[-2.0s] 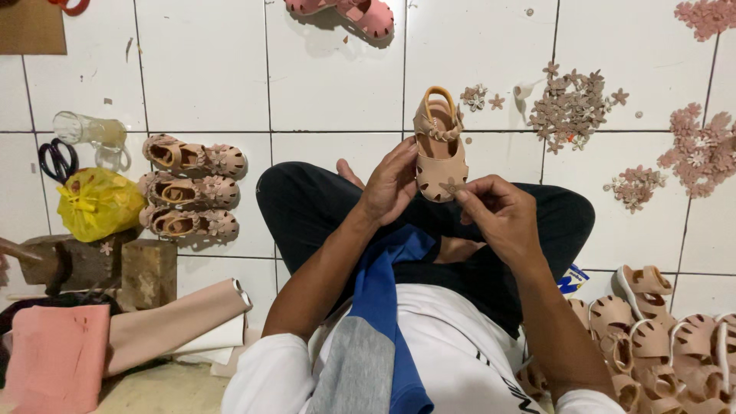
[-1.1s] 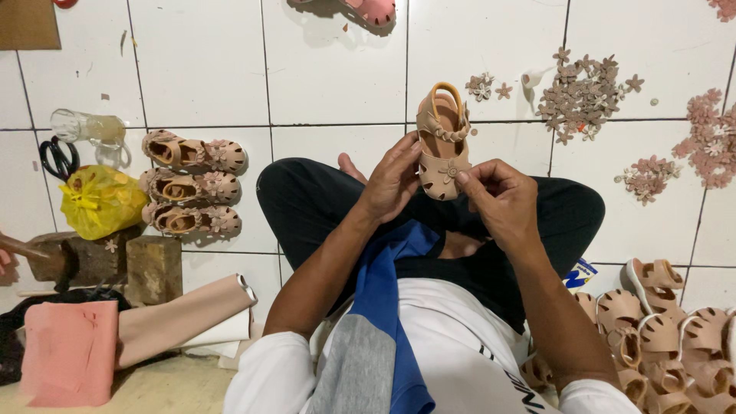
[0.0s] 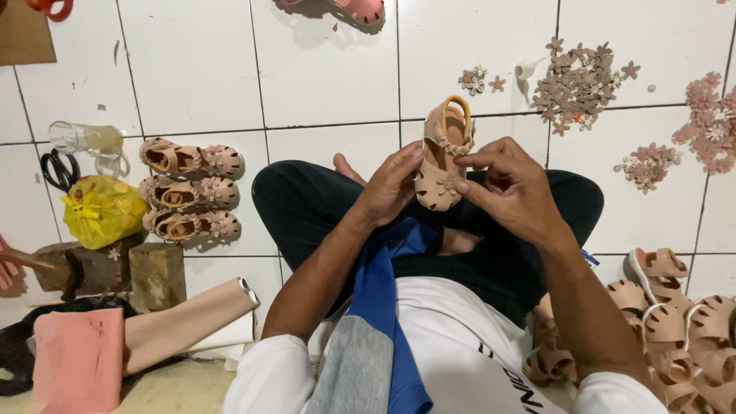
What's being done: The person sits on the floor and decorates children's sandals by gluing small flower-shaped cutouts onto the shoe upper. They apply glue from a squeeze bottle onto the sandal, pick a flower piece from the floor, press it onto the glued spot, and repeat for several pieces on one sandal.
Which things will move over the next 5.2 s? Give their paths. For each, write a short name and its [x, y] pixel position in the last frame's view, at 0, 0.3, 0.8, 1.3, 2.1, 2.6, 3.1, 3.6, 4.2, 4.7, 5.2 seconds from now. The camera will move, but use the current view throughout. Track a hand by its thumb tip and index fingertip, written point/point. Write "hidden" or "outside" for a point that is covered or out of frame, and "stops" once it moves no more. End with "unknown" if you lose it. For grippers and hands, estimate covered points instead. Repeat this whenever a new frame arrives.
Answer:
beige child's sandal: [444, 155] [450, 161] [450, 166] [452, 171] [451, 163] [432, 146] [409, 137] [410, 126] [443, 163] [446, 172] [427, 154]
beige flower cutout: [449, 184] [450, 190] [448, 192] [451, 199] [452, 191] [436, 171] [408, 159] [409, 149] [435, 205] [436, 215] [419, 192]
left hand: [418, 150]/[442, 146] [428, 153]/[452, 148] [425, 148]/[459, 153] [431, 151]/[464, 159] [425, 145]/[458, 153] [404, 136]/[446, 132] [382, 125]/[426, 120] [385, 114]/[427, 109] [413, 138]/[474, 138] [416, 145]/[471, 138] [396, 130]/[451, 123]
right hand: [460, 187]/[459, 160] [448, 194]/[458, 198] [451, 202]/[448, 194] [461, 204]/[455, 202] [453, 196]/[451, 188] [445, 217]/[444, 188] [515, 114]/[528, 97] [535, 111]/[575, 73] [535, 149]/[568, 113] [524, 164]/[560, 123] [580, 281]/[592, 260]

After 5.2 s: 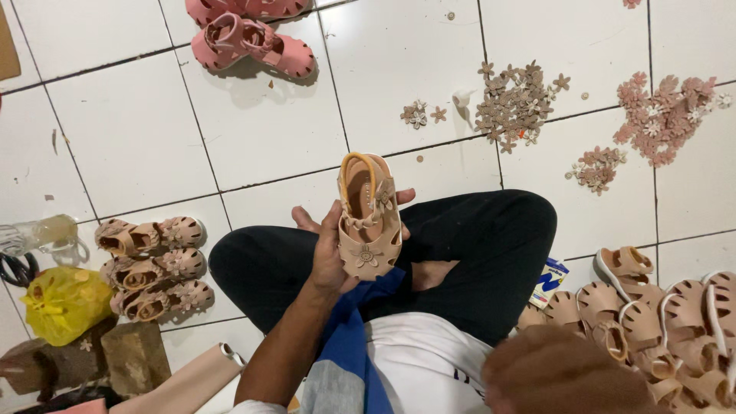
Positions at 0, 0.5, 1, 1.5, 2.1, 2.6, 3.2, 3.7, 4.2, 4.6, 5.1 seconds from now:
beige child's sandal: [369, 216] [354, 187] [359, 183] [356, 205] [355, 207] [359, 204] stops
beige flower cutout: [368, 255] [369, 215] [393, 190] [397, 206] [394, 207] [399, 204] stops
white glue squeeze bottle: [462, 99] [465, 102] [466, 195] [464, 272] [455, 273] [458, 270] stops
left hand: [334, 200]/[389, 181] [323, 191]/[357, 161] [339, 205]/[347, 169] [346, 237]/[335, 182] [346, 241]/[336, 184] [348, 237]/[339, 183] [350, 237]/[342, 186] stops
right hand: [521, 351]/[527, 330] [455, 103]/[472, 97] [470, 200]/[471, 186] [471, 268]/[483, 260] [462, 269]/[471, 262] stops

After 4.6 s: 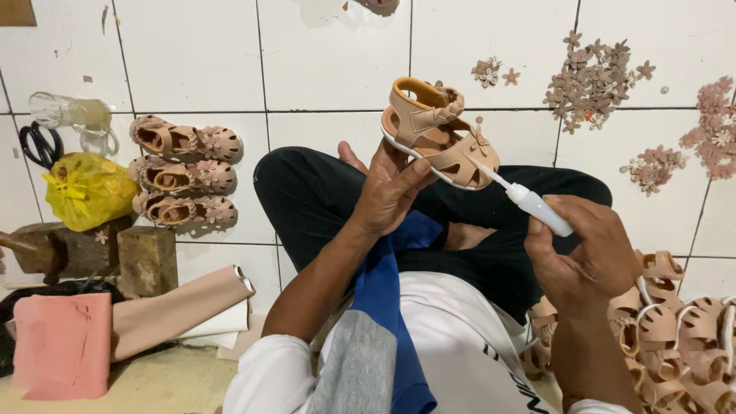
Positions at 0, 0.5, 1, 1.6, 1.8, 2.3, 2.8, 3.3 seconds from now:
beige child's sandal: [438, 136] [437, 137] [437, 134] [438, 134] [438, 133] [420, 121] [420, 110] [426, 118]
beige flower cutout: [480, 143] [479, 143] [476, 139] [479, 142] [477, 140] [456, 124] [453, 115] [459, 122]
white glue squeeze bottle: [538, 209] [541, 214] [547, 213] [538, 210] [535, 209] [550, 105] [537, 52] [534, 52]
left hand: [424, 161]/[418, 117] [424, 163]/[415, 117] [422, 159]/[418, 119] [423, 161]/[417, 117] [422, 159]/[415, 116] [409, 142]/[407, 105] [408, 127]/[407, 94] [414, 136]/[415, 103]
right hand: [537, 209]/[556, 203] [539, 211]/[558, 205] [542, 209]/[563, 204] [538, 207]/[556, 199] [539, 206]/[554, 197] [540, 104]/[553, 100] [528, 53]/[539, 51] [534, 98]/[538, 90]

